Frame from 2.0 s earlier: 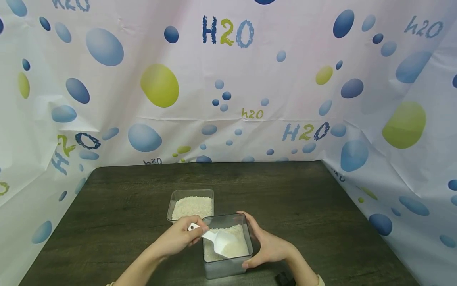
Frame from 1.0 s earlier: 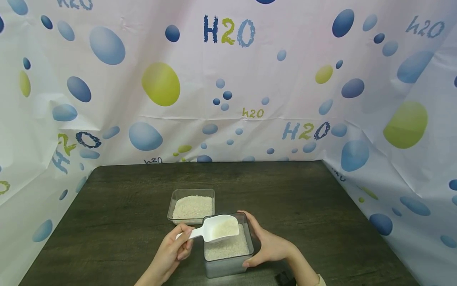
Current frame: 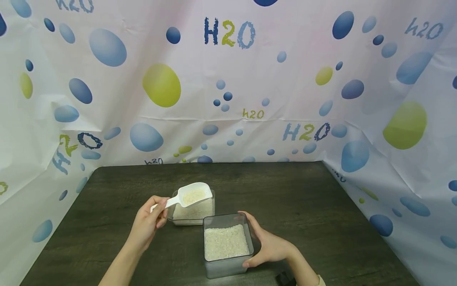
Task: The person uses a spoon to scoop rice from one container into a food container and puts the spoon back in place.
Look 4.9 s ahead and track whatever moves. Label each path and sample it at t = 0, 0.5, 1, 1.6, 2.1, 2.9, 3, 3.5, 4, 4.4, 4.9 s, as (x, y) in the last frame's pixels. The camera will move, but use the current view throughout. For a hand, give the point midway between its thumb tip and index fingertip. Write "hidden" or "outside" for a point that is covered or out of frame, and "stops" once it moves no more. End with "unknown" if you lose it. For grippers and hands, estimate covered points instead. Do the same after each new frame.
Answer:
white plastic scoop: (187, 196) (189, 207) (189, 207) (184, 207) (182, 196) (194, 206) (201, 215) (211, 229) (215, 236) (216, 239) (223, 238)
left hand: (168, 204) (176, 206) (179, 205) (175, 205) (167, 197) (171, 207) (179, 213) (204, 229) (212, 236) (210, 236) (207, 235)

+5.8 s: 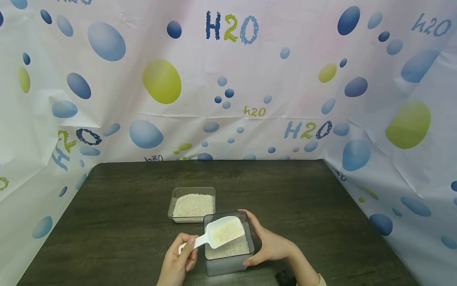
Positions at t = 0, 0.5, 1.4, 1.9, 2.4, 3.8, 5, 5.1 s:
white plastic scoop: (216, 234) (214, 231) (179, 206) (176, 202) (167, 197) (207, 220) (215, 236) (215, 237)
left hand: (195, 240) (192, 238) (163, 208) (164, 199) (158, 194) (193, 217) (212, 236) (212, 235)

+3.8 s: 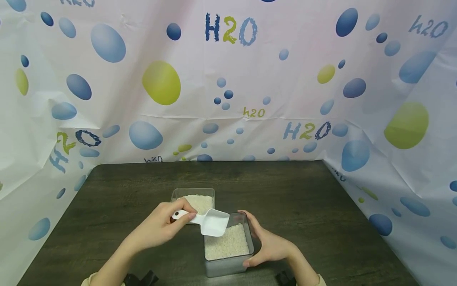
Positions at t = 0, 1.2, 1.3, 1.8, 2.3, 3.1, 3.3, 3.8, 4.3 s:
white plastic scoop: (207, 221) (215, 237) (215, 238) (217, 239) (221, 238) (216, 234) (214, 231) (185, 196) (188, 199)
left hand: (193, 218) (212, 236) (212, 236) (209, 234) (202, 235) (195, 236) (192, 233) (167, 203) (174, 198)

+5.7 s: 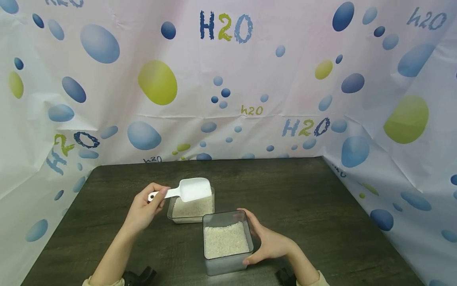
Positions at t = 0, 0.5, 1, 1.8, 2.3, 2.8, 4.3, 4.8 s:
white plastic scoop: (186, 191) (208, 216) (220, 229) (217, 236) (223, 237) (215, 233) (172, 196) (169, 199)
left hand: (166, 193) (189, 212) (214, 228) (209, 230) (206, 233) (195, 235) (153, 202) (155, 198)

